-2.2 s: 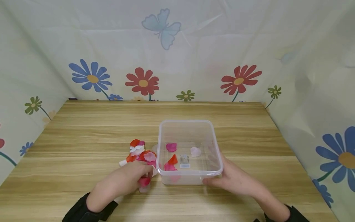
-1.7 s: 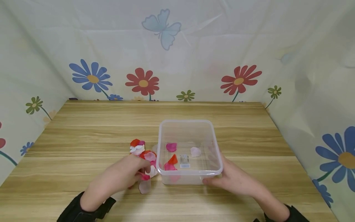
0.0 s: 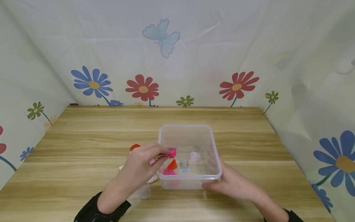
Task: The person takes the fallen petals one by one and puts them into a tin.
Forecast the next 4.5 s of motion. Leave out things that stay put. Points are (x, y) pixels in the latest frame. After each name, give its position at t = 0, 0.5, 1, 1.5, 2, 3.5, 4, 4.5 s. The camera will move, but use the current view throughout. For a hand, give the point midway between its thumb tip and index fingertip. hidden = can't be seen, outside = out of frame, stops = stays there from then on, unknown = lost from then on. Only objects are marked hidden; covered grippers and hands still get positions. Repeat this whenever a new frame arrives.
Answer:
pink and cream petal: (171, 155) (172, 162) (172, 169) stops
left hand: (173, 157) (177, 159) (164, 147) (157, 153) (156, 170) (155, 172) (152, 167) (154, 158)

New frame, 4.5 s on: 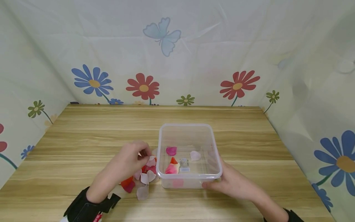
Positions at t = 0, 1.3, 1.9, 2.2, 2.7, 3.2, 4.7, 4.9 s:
pale blush petal: hidden (168, 152) (174, 181) stops
left hand: (154, 157) (169, 153) (167, 152) (161, 147) (153, 149) (145, 163) stops

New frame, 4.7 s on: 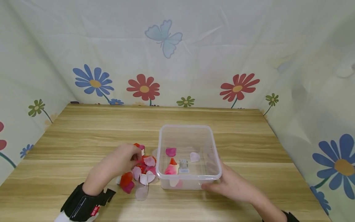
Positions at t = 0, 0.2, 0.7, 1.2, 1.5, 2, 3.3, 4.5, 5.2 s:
rose pink petal: hidden hidden (135, 152) (148, 147) (154, 145) (168, 150) (168, 162) stops
left hand: (144, 162) (145, 162) (148, 157) (152, 147) (157, 145) (170, 150) (156, 146) (152, 176) (148, 171)

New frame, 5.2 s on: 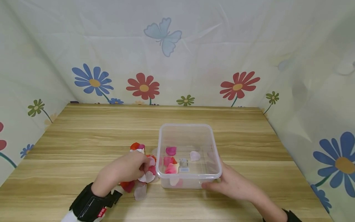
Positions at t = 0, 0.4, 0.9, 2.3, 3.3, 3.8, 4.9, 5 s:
white petal: (142, 178) (143, 172) (145, 164) (169, 151) (165, 174) stops
left hand: (148, 170) (150, 167) (151, 160) (170, 151) (162, 142) (153, 145) (144, 170) (144, 171)

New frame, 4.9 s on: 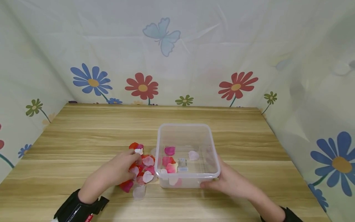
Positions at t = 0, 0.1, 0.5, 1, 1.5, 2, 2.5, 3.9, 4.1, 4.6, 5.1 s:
light pink petal: (134, 171) (134, 171) (135, 170) (134, 169) (134, 165) (135, 160) (143, 150) (168, 157) (173, 151) stops
left hand: (143, 170) (143, 170) (144, 172) (143, 168) (141, 166) (144, 162) (150, 150) (171, 156) (167, 151) (154, 146) (150, 157)

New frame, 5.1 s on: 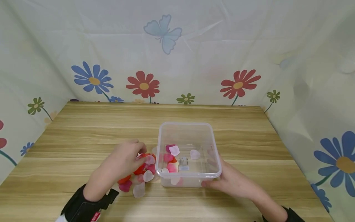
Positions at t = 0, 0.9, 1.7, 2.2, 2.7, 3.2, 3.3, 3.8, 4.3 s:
red petal: (139, 169) (141, 166) (141, 165) (140, 161) (139, 157) (140, 153) (141, 152) (149, 140) (160, 143)
left hand: (151, 156) (148, 168) (146, 167) (144, 163) (143, 156) (146, 151) (147, 150) (152, 140) (161, 144)

